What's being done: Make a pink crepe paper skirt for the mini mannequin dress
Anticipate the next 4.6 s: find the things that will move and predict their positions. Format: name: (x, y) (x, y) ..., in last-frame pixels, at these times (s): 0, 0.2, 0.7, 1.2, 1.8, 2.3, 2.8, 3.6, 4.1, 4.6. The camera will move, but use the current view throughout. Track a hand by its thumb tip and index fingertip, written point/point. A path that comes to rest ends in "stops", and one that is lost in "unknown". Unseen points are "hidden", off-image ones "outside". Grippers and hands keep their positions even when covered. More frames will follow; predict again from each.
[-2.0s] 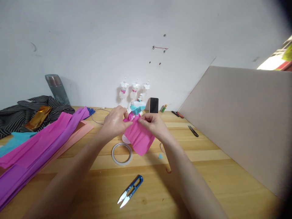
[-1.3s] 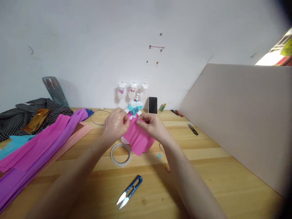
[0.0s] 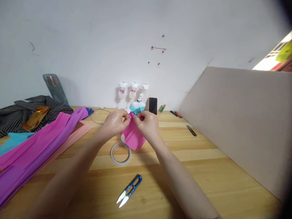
left hand: (129, 118)/(127, 122) (129, 119)/(127, 123) (129, 119)/(127, 123) (129, 119)/(126, 125) (132, 114)/(134, 116) (130, 111)/(127, 119) (133, 114)/(135, 115) stops
right hand: (134, 115)/(138, 121) (136, 116)/(138, 121) (136, 115)/(139, 116) (136, 115)/(136, 116) (134, 115)/(135, 115) (135, 118)/(135, 117) (134, 119)/(133, 115) (134, 119)/(138, 123) stops

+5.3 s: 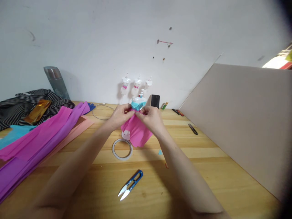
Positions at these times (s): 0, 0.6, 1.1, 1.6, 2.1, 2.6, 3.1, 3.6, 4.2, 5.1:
left hand: (137, 112)/(136, 113) (133, 108)/(138, 103) (129, 112)/(126, 115) (129, 120)/(125, 123) (129, 119)/(124, 123) (129, 122)/(125, 126) (126, 119)/(121, 125) (136, 112)/(135, 108) (138, 112)/(137, 111) (138, 113)/(139, 113)
right hand: (137, 112)/(142, 117) (138, 113)/(142, 117) (137, 114)/(142, 117) (138, 115)/(142, 118) (135, 116)/(141, 116) (135, 117)/(141, 117) (140, 121)/(144, 122) (142, 115)/(147, 120) (142, 114)/(144, 117) (139, 115)/(138, 117)

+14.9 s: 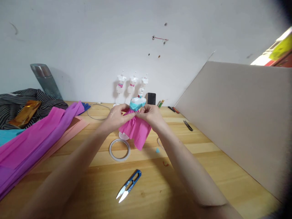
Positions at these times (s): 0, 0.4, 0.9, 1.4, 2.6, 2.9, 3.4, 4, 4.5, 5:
right hand: (134, 113)/(143, 115) (137, 117)/(142, 118) (137, 117)/(141, 120) (136, 115)/(136, 118) (137, 114)/(142, 116) (137, 114)/(141, 117) (139, 115)/(142, 118) (139, 115)/(142, 118) (139, 116)/(142, 119) (141, 115)/(145, 118)

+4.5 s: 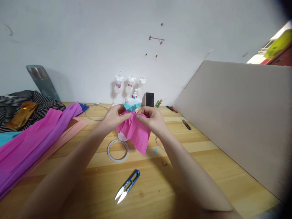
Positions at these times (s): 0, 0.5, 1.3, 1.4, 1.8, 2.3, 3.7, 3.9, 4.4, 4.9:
right hand: (137, 116)/(140, 119) (139, 115)/(143, 118) (136, 115)/(136, 117) (136, 115)/(138, 117) (136, 117)/(133, 117) (136, 115)/(136, 116) (136, 116)/(140, 118) (139, 116)/(142, 119) (137, 114)/(139, 117) (136, 114)/(141, 117)

